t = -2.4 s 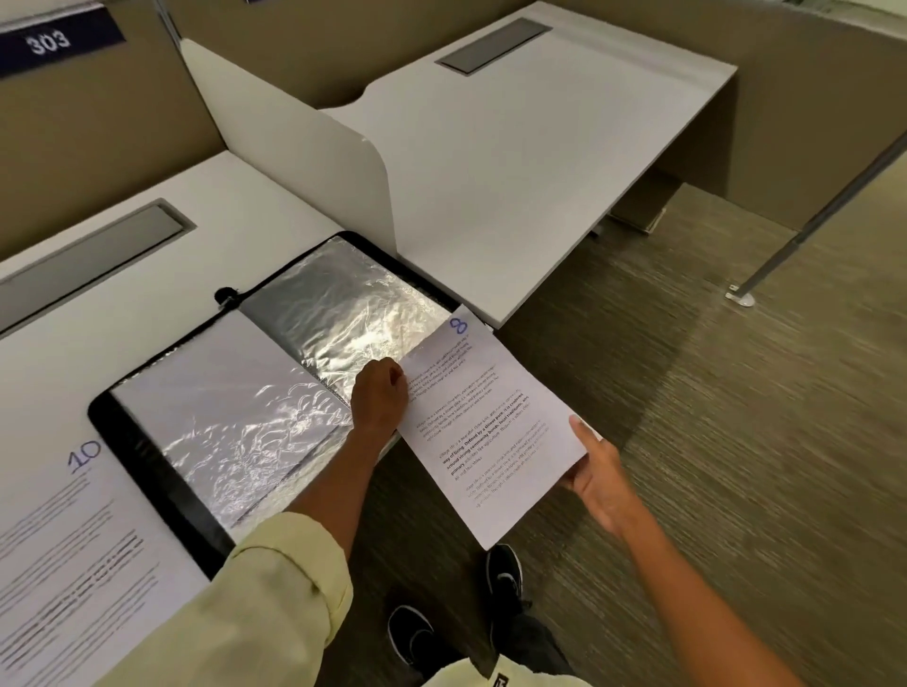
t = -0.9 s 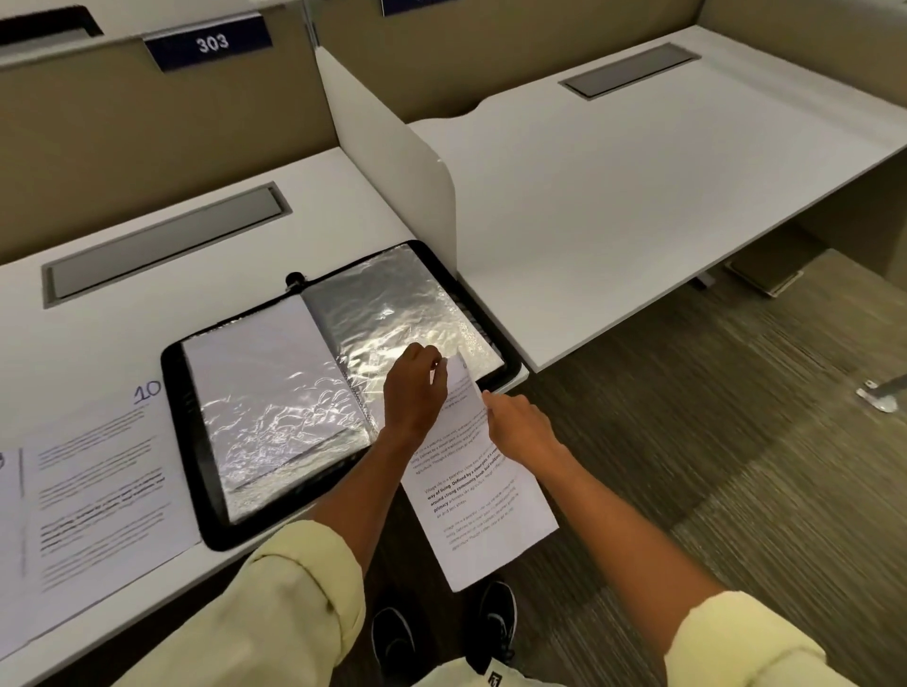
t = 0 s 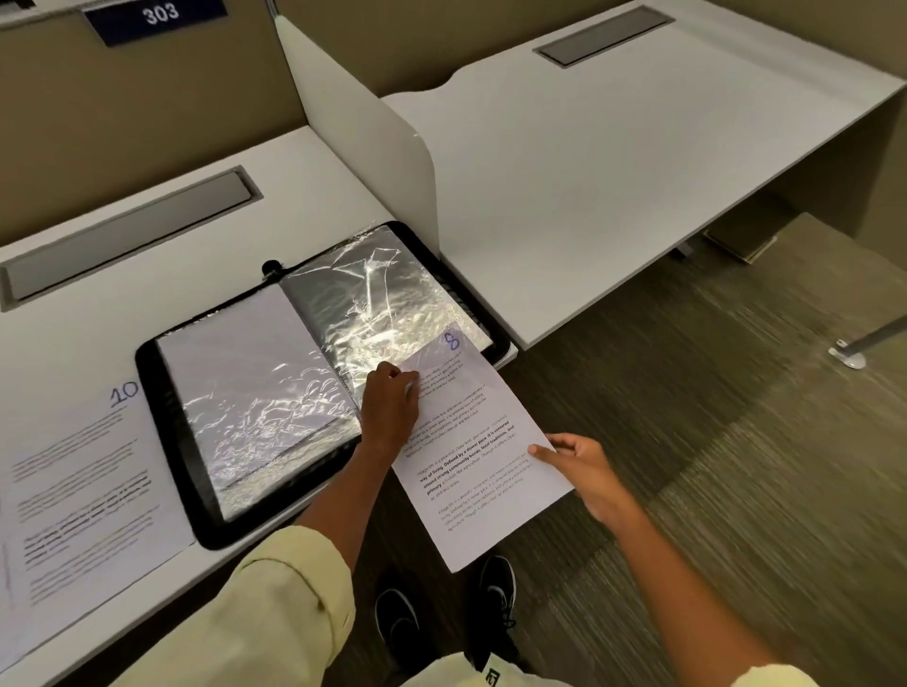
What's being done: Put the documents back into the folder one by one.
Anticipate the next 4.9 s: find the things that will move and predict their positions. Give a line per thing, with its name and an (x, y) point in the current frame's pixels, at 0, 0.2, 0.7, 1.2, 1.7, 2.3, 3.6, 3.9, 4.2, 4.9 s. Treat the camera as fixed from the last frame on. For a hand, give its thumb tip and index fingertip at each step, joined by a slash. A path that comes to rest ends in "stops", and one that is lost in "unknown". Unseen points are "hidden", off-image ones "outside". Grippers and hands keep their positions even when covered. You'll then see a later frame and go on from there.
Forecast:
printed sheet numbered 8: (472, 446) (466, 448) (465, 449) (431, 399) (419, 396) (409, 363) (366, 304) (370, 308) (370, 310) (321, 291)
clear plastic sleeve: (380, 312) (377, 312) (372, 314) (373, 317) (378, 321) (387, 316) (381, 308) (386, 313) (385, 316) (326, 300)
left hand: (412, 386)/(414, 378) (412, 386)/(414, 379) (407, 382)/(411, 368) (406, 382)/(418, 370) (403, 386)/(416, 376) (406, 381)/(415, 372) (400, 379)/(411, 372) (404, 381)/(412, 372) (412, 383)/(418, 375) (325, 306)/(340, 333)
right hand: (529, 451)/(537, 443) (536, 464)/(545, 456) (514, 494)/(522, 483) (486, 443)/(493, 432) (468, 449)/(471, 440) (446, 407)/(455, 396) (407, 359)/(412, 363) (425, 347)/(424, 366) (460, 326)/(476, 328) (349, 333)/(334, 327)

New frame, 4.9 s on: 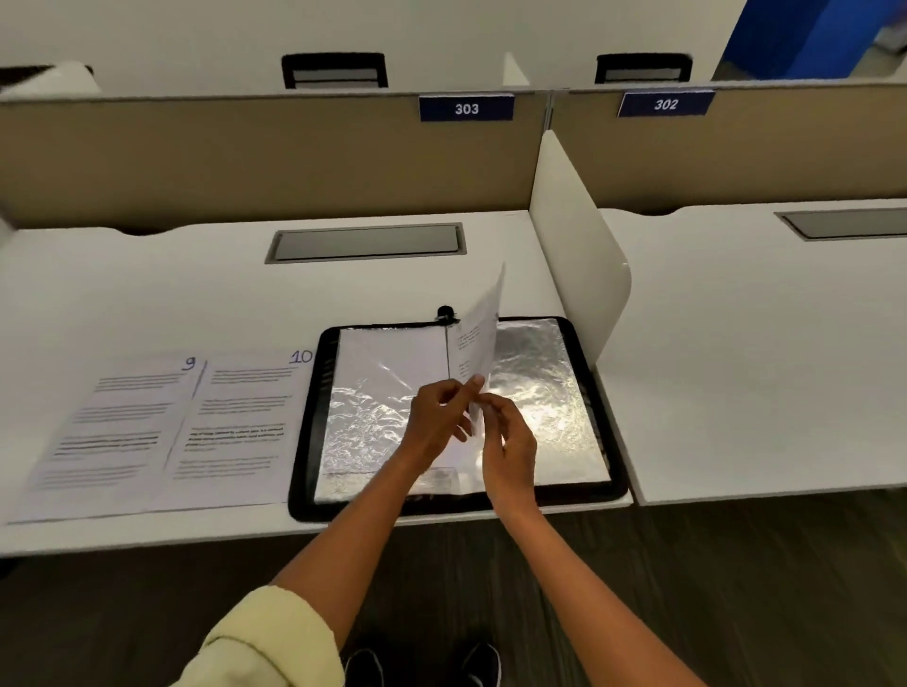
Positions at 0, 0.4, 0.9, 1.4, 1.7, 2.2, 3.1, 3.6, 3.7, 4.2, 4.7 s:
printed sheet numbered 8: (476, 357) (402, 372) (380, 399) stops
printed sheet numbered 9: (113, 432) (113, 432) (113, 432) (113, 432) (113, 432) (113, 432) (113, 432) outside outside outside outside
clear plastic sleeve: (476, 365) (400, 380) (383, 410) stops
left hand: (479, 378)/(477, 403) (365, 419)/(367, 425) (316, 490)/(308, 481) (183, 493)/(166, 466) (109, 501)/(89, 470) (70, 471)/(52, 442) (88, 463)/(66, 434) (87, 464)/(67, 435) (85, 463)/(70, 437) (48, 448)/(32, 440) (78, 529)/(84, 530)
right hand: (486, 409)/(477, 398) (417, 445)/(418, 414) (392, 480)/(396, 466) (267, 484)/(298, 438) (162, 495)/(195, 439) (94, 456)/(151, 406) (144, 390)/(172, 352) (144, 371)/(192, 340) (153, 382)/(184, 361) (170, 396)/(159, 395) (219, 472)/(220, 473)

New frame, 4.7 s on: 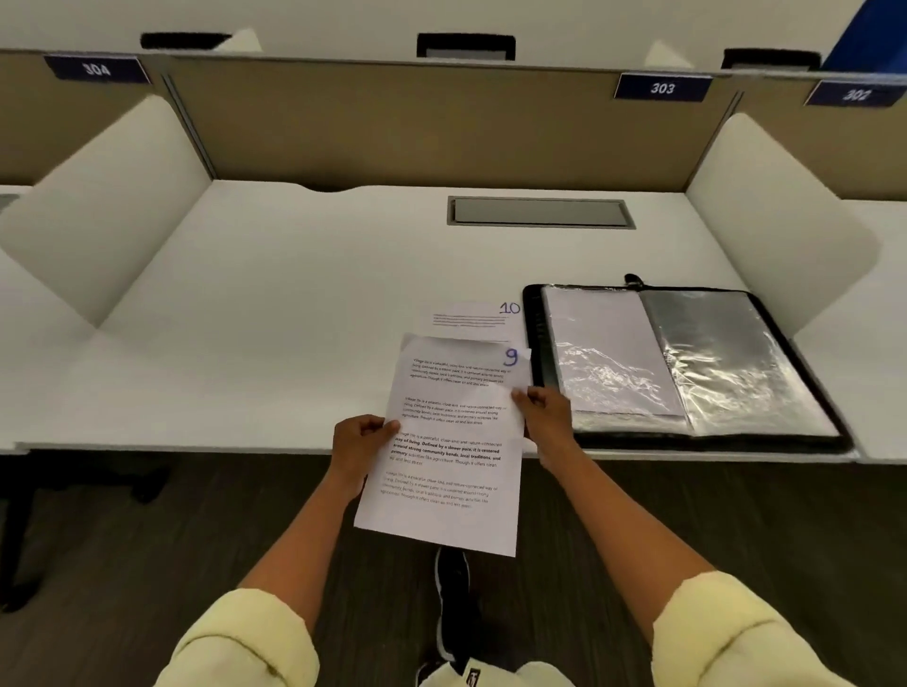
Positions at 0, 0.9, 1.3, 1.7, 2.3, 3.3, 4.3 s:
printed sheet numbered 9: (452, 439) (713, 448) (807, 456) (875, 494) outside (848, 526) (814, 516)
clear plastic sleeve: (730, 360) (730, 360) (730, 360) (730, 360) (709, 356) stops
left hand: (399, 427)/(397, 429) (643, 445)/(640, 446) (739, 462)/(729, 459) (776, 458)/(769, 445) (748, 431)/(743, 432) (742, 413)/(751, 415) (738, 419)/(748, 413)
right hand: (513, 392)/(513, 392) (827, 508)/(791, 513) (868, 529)/(843, 524) (901, 569)/(902, 563) outside (864, 607)/(883, 604) outside

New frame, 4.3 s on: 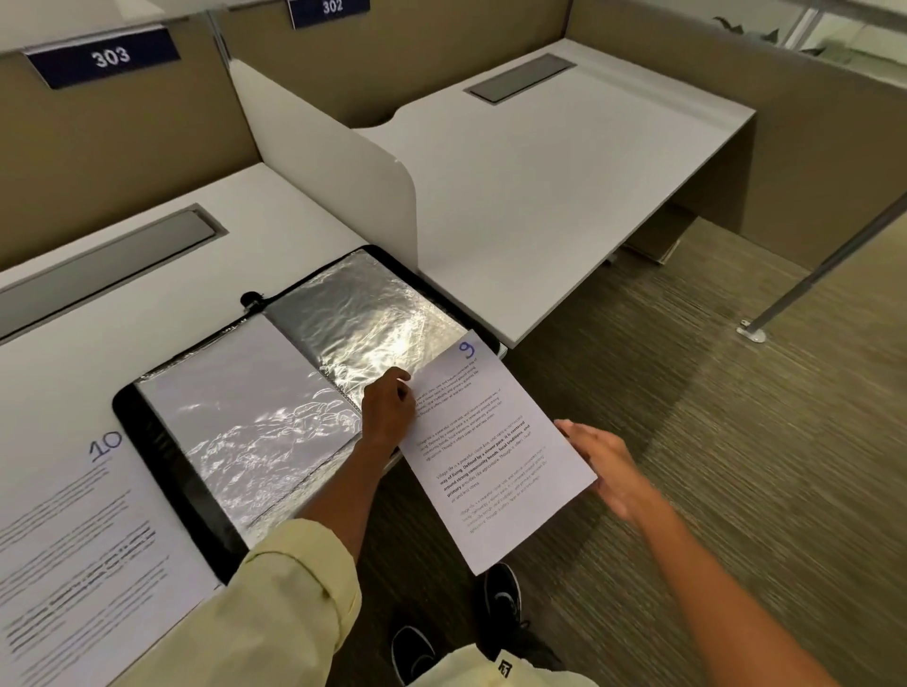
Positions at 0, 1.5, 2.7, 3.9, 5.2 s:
printed sheet numbered 9: (489, 448) (484, 432) (484, 439) (484, 421) (402, 347)
clear plastic sleeve: (366, 326) (383, 320) (372, 326) (371, 323) (389, 333)
left hand: (403, 394)/(408, 382) (426, 389)/(420, 376) (408, 393)/(410, 394) (425, 372)/(425, 373) (429, 371)/(430, 370)
right hand: (563, 425)/(549, 429) (484, 364)/(478, 368) (536, 487)/(539, 480) (542, 473)/(541, 461) (449, 392)/(448, 400)

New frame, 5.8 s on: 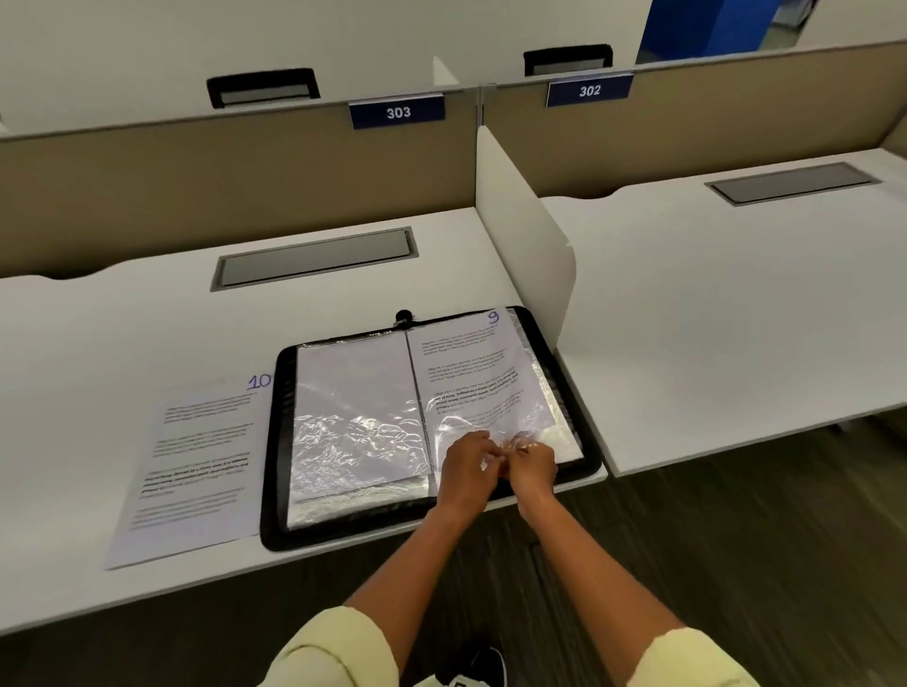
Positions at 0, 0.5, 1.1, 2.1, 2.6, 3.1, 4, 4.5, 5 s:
printed sheet numbered 9: (479, 382) (476, 387) (445, 361) (355, 409) stops
printed sheet numbered 10: (194, 466) (194, 466) (194, 466) (194, 466) (194, 466) (194, 466) (194, 466) (195, 462) (179, 455)
clear plastic sleeve: (488, 390) (484, 395) (448, 370) (361, 419) (346, 420) stops
left hand: (496, 458)/(499, 453) (501, 461)/(503, 457) (422, 364)/(442, 392) (302, 501)/(282, 483) (264, 492)/(233, 473) (186, 492)/(161, 469) (185, 493)/(158, 459) (183, 492)/(158, 460) (146, 444)/(121, 432)
right hand: (506, 452)/(499, 452) (557, 438)/(554, 460) (458, 400)/(446, 393) (379, 489)/(379, 462) (349, 477)/(358, 440) (246, 465)/(267, 418) (222, 407)/(243, 370) (216, 394)/(220, 370) (210, 372)/(217, 384)

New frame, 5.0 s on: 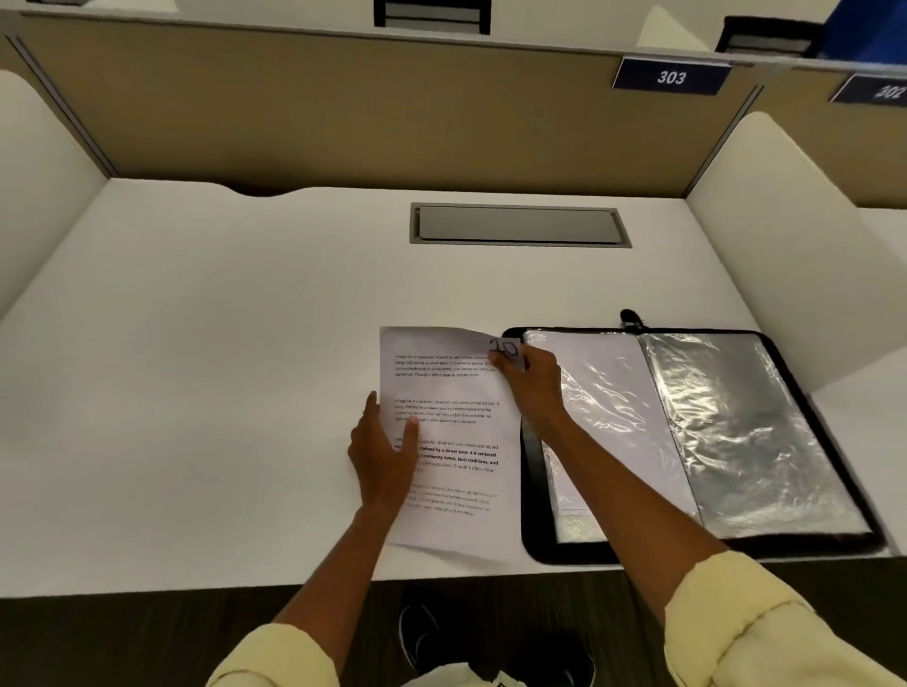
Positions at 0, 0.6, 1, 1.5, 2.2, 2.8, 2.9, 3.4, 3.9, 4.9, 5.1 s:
printed sheet numbered 10: (452, 439) (549, 473) (651, 487) (800, 544) outside (906, 642) (904, 648) (876, 658) (877, 663) outside (882, 682)
clear plastic sleeve: (744, 428) (744, 428) (744, 428) (744, 428) (722, 406) (726, 402) (726, 402) (735, 414) (724, 408) (732, 419) (735, 420)
left hand: (414, 417)/(376, 395) (492, 433)/(494, 434) (577, 475)/(575, 463) (720, 545)/(718, 511) (778, 538)/(768, 544) (764, 522)/(776, 528) (763, 519)/(775, 518) (779, 522)/(789, 519) (771, 529)/(776, 528) (792, 510)/(791, 504) (816, 498)/(816, 498)
right hand: (492, 355)/(495, 369) (622, 413)/(608, 422) (770, 514)/(724, 517) (861, 638)/(854, 611) outside outside outside outside outside outside (898, 671)/outside

